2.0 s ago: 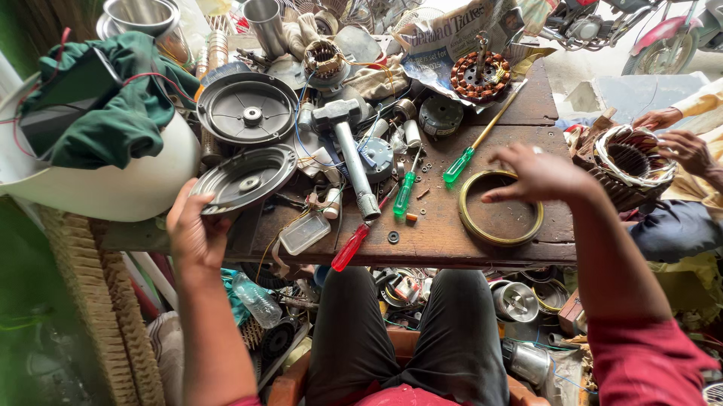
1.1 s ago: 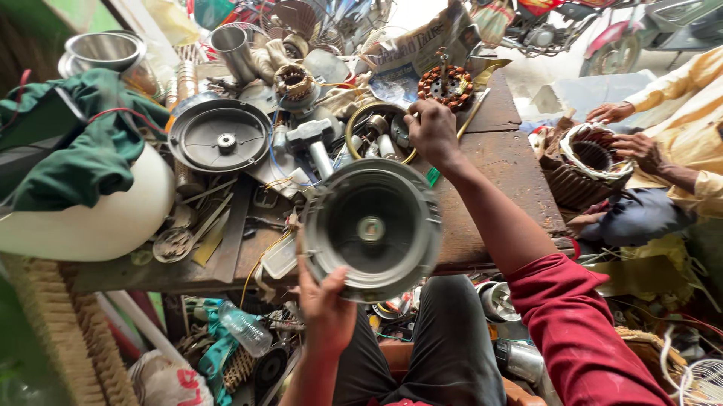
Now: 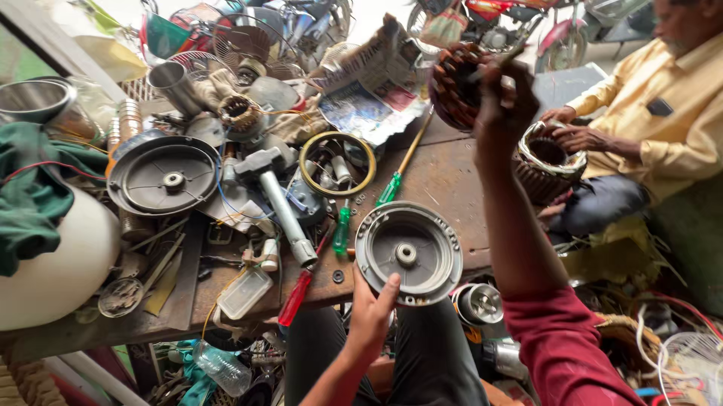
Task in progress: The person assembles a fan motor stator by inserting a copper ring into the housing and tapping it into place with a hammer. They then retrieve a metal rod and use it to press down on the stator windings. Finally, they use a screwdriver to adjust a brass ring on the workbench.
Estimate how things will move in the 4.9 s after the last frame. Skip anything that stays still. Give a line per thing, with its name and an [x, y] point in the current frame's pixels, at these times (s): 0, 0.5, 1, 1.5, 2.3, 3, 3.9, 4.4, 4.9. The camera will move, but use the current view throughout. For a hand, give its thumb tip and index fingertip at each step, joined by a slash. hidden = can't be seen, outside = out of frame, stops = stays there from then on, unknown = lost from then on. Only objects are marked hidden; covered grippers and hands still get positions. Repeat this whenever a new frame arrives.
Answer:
grey round motor housing cover: [407, 254] [433, 271] [433, 271] [433, 271] [421, 262] [428, 244] [425, 249] [415, 257] [415, 275]
copper-wound stator with purple rim and shaft: [463, 86] [436, 228] [384, 292] [372, 313] [353, 264] [367, 265] [367, 271] [360, 281] [364, 284]
left hand: [395, 275]/[380, 247] [408, 290]/[359, 250] [371, 318]/[384, 257] [381, 363]/[349, 249] [382, 291]/[324, 206] [399, 289]/[325, 213] [405, 290]/[322, 222] [398, 299]/[314, 233] [406, 310]/[322, 241]
right hand: [491, 73]/[489, 70] [459, 211]/[449, 206] [409, 269]/[395, 256] [449, 280]/[445, 270] [457, 245]/[464, 234] [437, 271]/[455, 244] [426, 279]/[449, 250] [420, 289]/[444, 260] [412, 304]/[435, 287]

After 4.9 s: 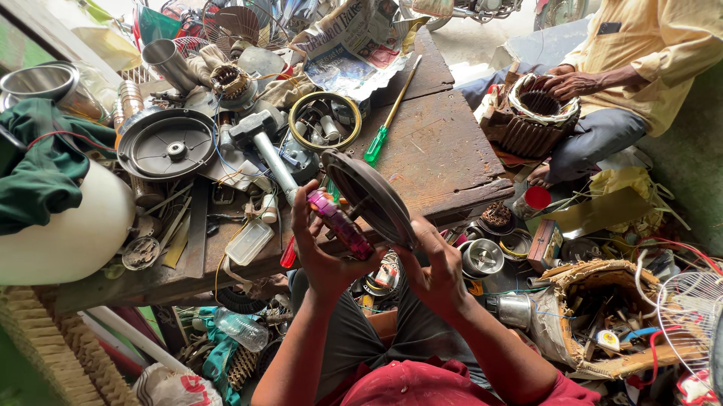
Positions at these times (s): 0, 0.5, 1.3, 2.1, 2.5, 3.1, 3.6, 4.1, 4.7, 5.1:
grey round motor housing cover: [371, 200] [379, 191] [382, 164] [391, 158] [394, 156] [392, 160] [389, 159] [391, 159] [387, 159] [385, 159]
copper-wound stator with purple rim and shaft: [340, 224] [364, 205] [381, 164] [398, 171] [402, 168] [402, 169] [401, 165] [403, 165] [397, 165] [394, 165]
left hand: [388, 252]/[303, 191] [407, 242]/[344, 159] [363, 169]/[339, 133] [384, 181]/[352, 149] [390, 184]/[377, 158] [388, 180]/[372, 159] [388, 177]/[371, 161] [389, 176]/[376, 163] [392, 180]/[339, 159] [394, 187]/[352, 171]
right hand: [395, 249]/[414, 229] [406, 242]/[425, 212] [432, 171]/[435, 149] [410, 181]/[430, 145] [412, 170]/[429, 142] [407, 170]/[428, 131] [410, 167]/[421, 131] [391, 186]/[422, 138] stops

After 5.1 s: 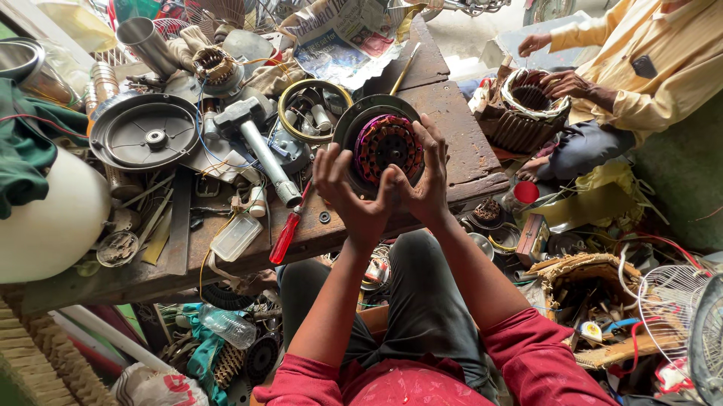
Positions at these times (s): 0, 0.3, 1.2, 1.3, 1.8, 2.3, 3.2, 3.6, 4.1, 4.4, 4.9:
grey round motor housing cover: [381, 144] [375, 168] stops
copper-wound stator with purple rim and shaft: [390, 150] [384, 175] stops
left hand: [390, 170]/[347, 152] [394, 176]/[360, 154] [485, 235]/[475, 215] [515, 256]/[513, 235] [559, 304]/[554, 297] [547, 303]/[536, 280] [537, 291]/[528, 253] [550, 268]/[537, 240] [501, 209]/[494, 200] [498, 202]/[488, 195] [513, 263]/[501, 249]
right hand: [390, 166]/[418, 122] [392, 164]/[417, 122] [490, 215]/[518, 179] [538, 267]/[550, 248] [538, 367]/[551, 359] [521, 373]/[531, 366] [503, 372]/[522, 360] [511, 295]/[516, 292] [486, 244]/[483, 239] [475, 244]/[471, 239] [482, 241]/[482, 243]

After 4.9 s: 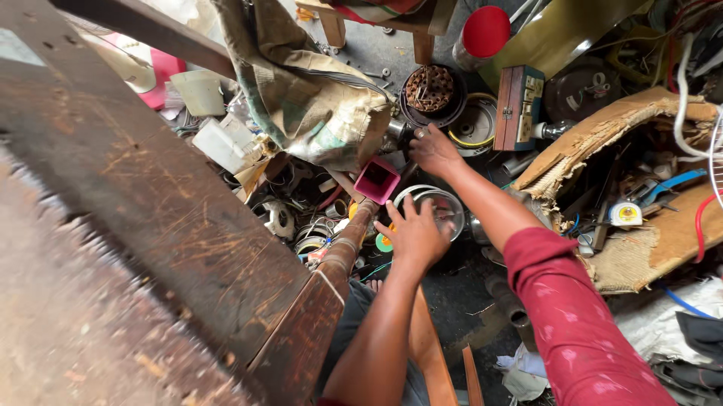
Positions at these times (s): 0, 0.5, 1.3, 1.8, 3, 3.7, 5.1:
metal rod with flanged ends: [404, 135] [444, 142] [466, 158] outside hidden outside outside
left hand: [448, 227]/[426, 201] [444, 236]/[413, 206] [436, 215]/[412, 202] [367, 395]/[370, 367] outside unknown
right hand: [416, 154]/[418, 156] [437, 171]/[441, 157] [476, 202]/[481, 188] outside outside outside outside

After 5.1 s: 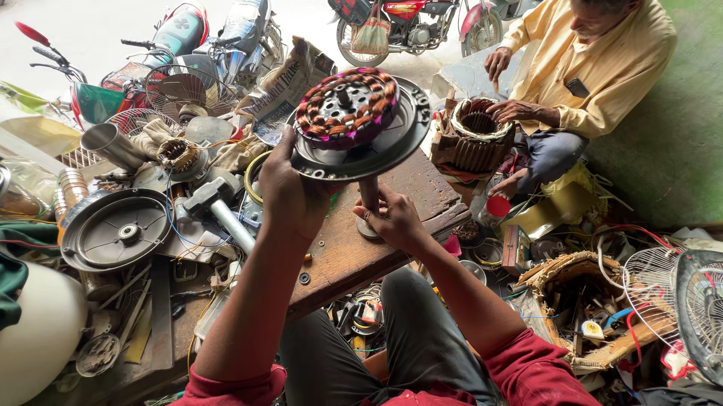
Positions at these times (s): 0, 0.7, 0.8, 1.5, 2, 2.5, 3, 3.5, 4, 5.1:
grey round motor housing cover: [359, 130] [377, 139] [380, 140] [378, 154] [378, 154] [378, 154] [378, 154] [378, 154] hidden hidden
copper-wound stator with purple rim and shaft: [347, 107] [369, 116] [373, 117] [376, 132] [376, 132] [376, 132] [376, 132] [376, 132] hidden hidden
metal rod with flanged ends: [369, 197] [376, 205] [377, 207] [374, 228] [374, 228] [374, 228] [374, 228] [374, 228] [374, 228] hidden
left hand: [286, 128]/[320, 113] [308, 126]/[339, 122] [311, 129]/[341, 123] [179, 201]/[183, 184] [377, 301]/[368, 276] [387, 314]/[393, 271] [390, 367]/[379, 276] [529, 397]/[530, 362] [594, 339]/[600, 322] [557, 357]/[557, 325]
right hand: [356, 210]/[360, 202] [363, 209]/[371, 207] [363, 210]/[372, 208] [426, 233]/[432, 217] [413, 313]/[411, 303] [380, 328]/[371, 263] [385, 365]/[367, 303] [501, 351]/[483, 305] outside [616, 367]/[600, 380]

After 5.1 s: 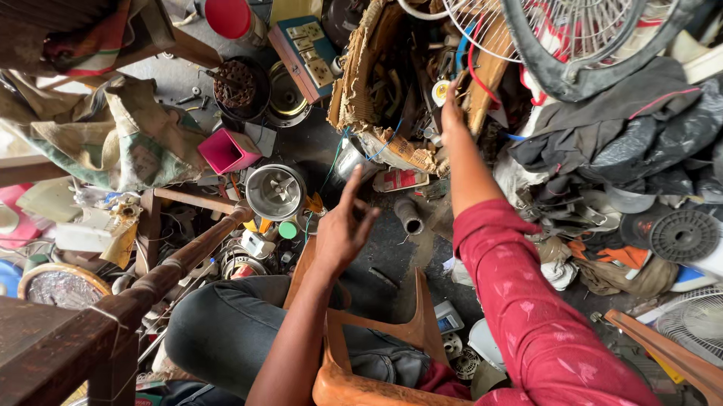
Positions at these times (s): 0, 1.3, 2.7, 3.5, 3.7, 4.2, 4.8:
left hand: [377, 215]/[354, 167] [382, 222]/[365, 172] [361, 181]/[381, 156] [376, 163]/[397, 136] [370, 183]/[395, 149] [359, 165]/[367, 124] [354, 166]/[360, 122]
right hand: [454, 81]/[448, 95] [427, 137]/[426, 122] [394, 161]/[389, 166] [406, 143]/[408, 147] [400, 149]/[399, 155] [381, 138]/[379, 137] [416, 81]/[415, 72]

